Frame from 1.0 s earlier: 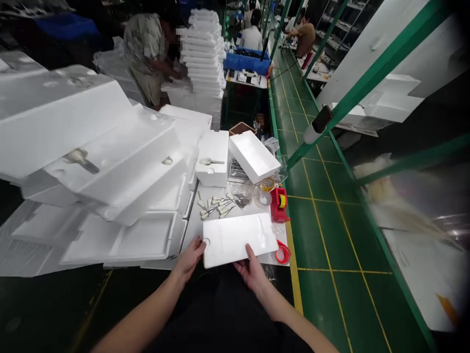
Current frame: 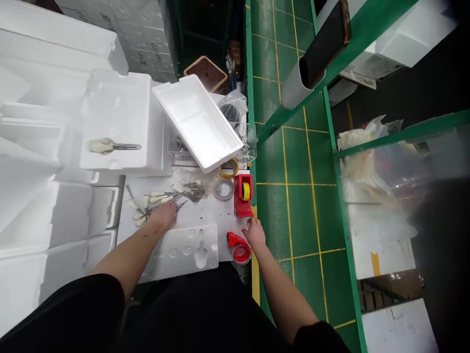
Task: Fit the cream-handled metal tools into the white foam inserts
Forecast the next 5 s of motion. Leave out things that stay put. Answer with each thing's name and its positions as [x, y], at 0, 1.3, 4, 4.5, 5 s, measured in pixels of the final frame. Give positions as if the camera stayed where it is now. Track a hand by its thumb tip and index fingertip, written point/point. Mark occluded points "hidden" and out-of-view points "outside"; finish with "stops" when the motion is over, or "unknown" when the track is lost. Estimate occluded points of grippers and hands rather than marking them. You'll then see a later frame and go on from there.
left hand: [174, 216]/[175, 211] outside unknown
right hand: [244, 230]/[246, 224] outside [190, 144]/[187, 134] [184, 128]/[194, 135] [212, 167]/[212, 158]

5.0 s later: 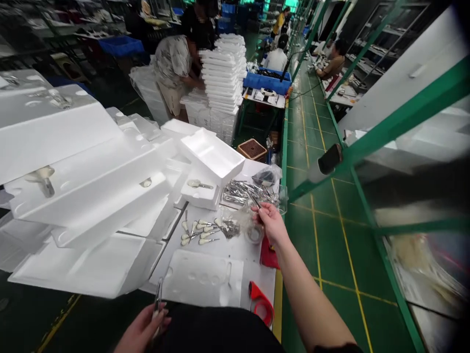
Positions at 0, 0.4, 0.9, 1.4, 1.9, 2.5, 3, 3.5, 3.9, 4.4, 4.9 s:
cream-handled metal tools: [158, 306] [165, 299] [181, 294] [183, 283] [184, 281] [187, 280] [188, 278] [223, 301] [240, 310] [238, 306] [238, 303]
metal tweezers: [255, 200] [226, 296] [229, 288] [226, 278] [227, 276] [231, 275] stops
left hand: [165, 308]/[166, 304] [165, 310]/[171, 302] [182, 300]/[185, 295] [185, 290]/[187, 284] [186, 289]/[187, 283] [189, 286]/[190, 283] [192, 281]/[193, 281] [222, 298]/[225, 298] [230, 293]/[228, 295] [230, 294]/[229, 296] [230, 297]/[228, 300]
right hand: [259, 208]/[258, 204] [233, 310]/[241, 301] [235, 289]/[237, 283] [229, 279]/[230, 274] [226, 292]/[228, 292] [227, 293]/[228, 297] [224, 295]/[230, 295] [220, 316]/[223, 312] [235, 322]/[239, 324] [234, 317]/[239, 319] [232, 316]/[238, 318]

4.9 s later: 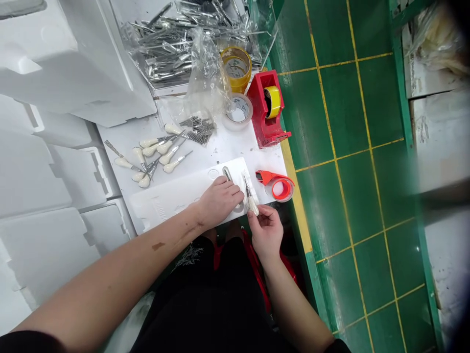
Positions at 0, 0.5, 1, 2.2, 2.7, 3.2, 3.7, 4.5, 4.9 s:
cream-handled metal tools: [250, 198] [243, 201] [234, 193] hidden hidden [232, 193] stops
strip of clear tape: hidden hidden hidden [288, 128] [289, 148] [303, 196] [220, 205] [231, 193] [235, 197]
left hand: [238, 200]/[237, 203] [231, 207]/[230, 208] [233, 184]/[236, 182] [253, 184]/[257, 174] [253, 183]/[257, 177] [298, 217]/[284, 175] [201, 196]/[218, 201] [228, 202]/[225, 177] [235, 214]/[234, 186]
right hand: [251, 213]/[257, 211] [245, 210]/[249, 207] [229, 210]/[235, 199] [291, 130]/[295, 117] [295, 153]/[292, 155] [298, 195]/[315, 191] [222, 204]/[247, 211] [238, 195]/[243, 196] [248, 202]/[256, 188]

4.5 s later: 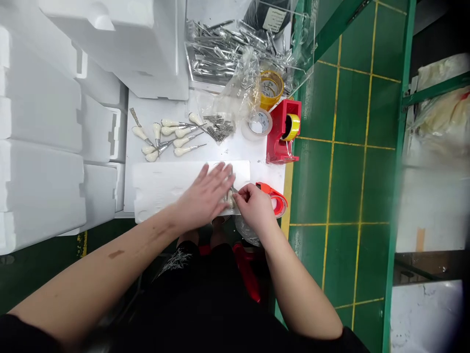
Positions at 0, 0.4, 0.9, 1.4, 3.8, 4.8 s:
white foam insert: [189, 190] [189, 190] [197, 190] [197, 191] outside outside
white foam insert: hidden hidden outside outside [273, 212] [200, 202]
cream-handled metal tools: [231, 197] [231, 197] [233, 197] [237, 198] hidden outside
left hand: [227, 199]/[232, 175] [228, 212]/[236, 186] [150, 193]/[137, 167] [127, 197]/[123, 196] [140, 76]/[145, 82] [147, 168]/[147, 152]
right hand: [237, 195]/[241, 198] [244, 206]/[254, 195] [199, 187]/[206, 156] [248, 188]/[244, 181] [365, 274]/[348, 229] [268, 191]/[267, 188]

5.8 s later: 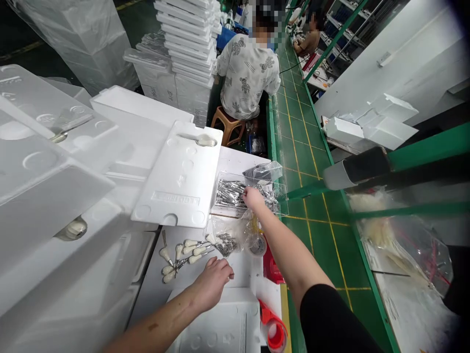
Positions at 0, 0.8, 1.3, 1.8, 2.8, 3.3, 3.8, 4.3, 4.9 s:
white foam insert: [217, 324] [217, 324] [217, 324] [217, 324] [217, 324] [204, 337] [211, 347] [218, 324] [212, 322]
cream-handled metal tools: hidden [262, 294] [199, 343] outside outside outside outside [238, 302] outside
metal tweezers: hidden hidden hidden hidden outside outside [235, 342] outside [249, 317]
left hand: [226, 279]/[233, 282] [261, 286]/[255, 265] [202, 329]/[202, 314] [170, 335]/[177, 317] outside/[218, 349] outside outside [242, 305]/[242, 291] outside
right hand: [244, 196]/[243, 194] [276, 333]/[283, 326] [236, 329]/[233, 325] [225, 201]/[227, 196] outside outside/[241, 333] [241, 332]/[245, 326] outside [244, 306]/[243, 295]

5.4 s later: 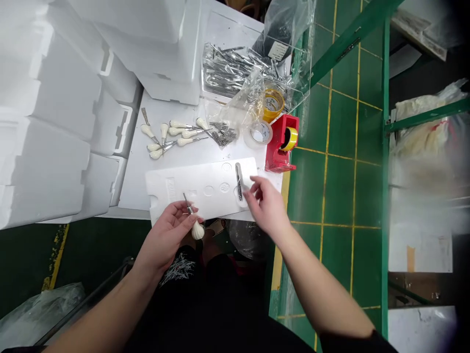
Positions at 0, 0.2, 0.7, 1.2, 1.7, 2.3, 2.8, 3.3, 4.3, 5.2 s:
cream-handled metal tools: [195, 224] [231, 216] [271, 224] [274, 231] [269, 226] [267, 216] [264, 210] [254, 199] hidden [244, 199]
left hand: [197, 213]/[193, 206] [235, 210]/[227, 203] [273, 218]/[271, 208] [249, 192]/[244, 195] [247, 190]/[245, 193] [244, 191]/[243, 194] [249, 194]/[245, 195] [245, 205]/[242, 200] [265, 180]/[271, 174] [262, 179]/[264, 171]
right hand: [245, 194]/[248, 181] [238, 234]/[244, 214] [276, 236]/[275, 226] [281, 243]/[279, 239] [275, 237]/[274, 234] [272, 226]/[273, 224] [268, 219]/[270, 217] [254, 208]/[260, 203] [247, 213]/[244, 202] [287, 187]/[291, 183]

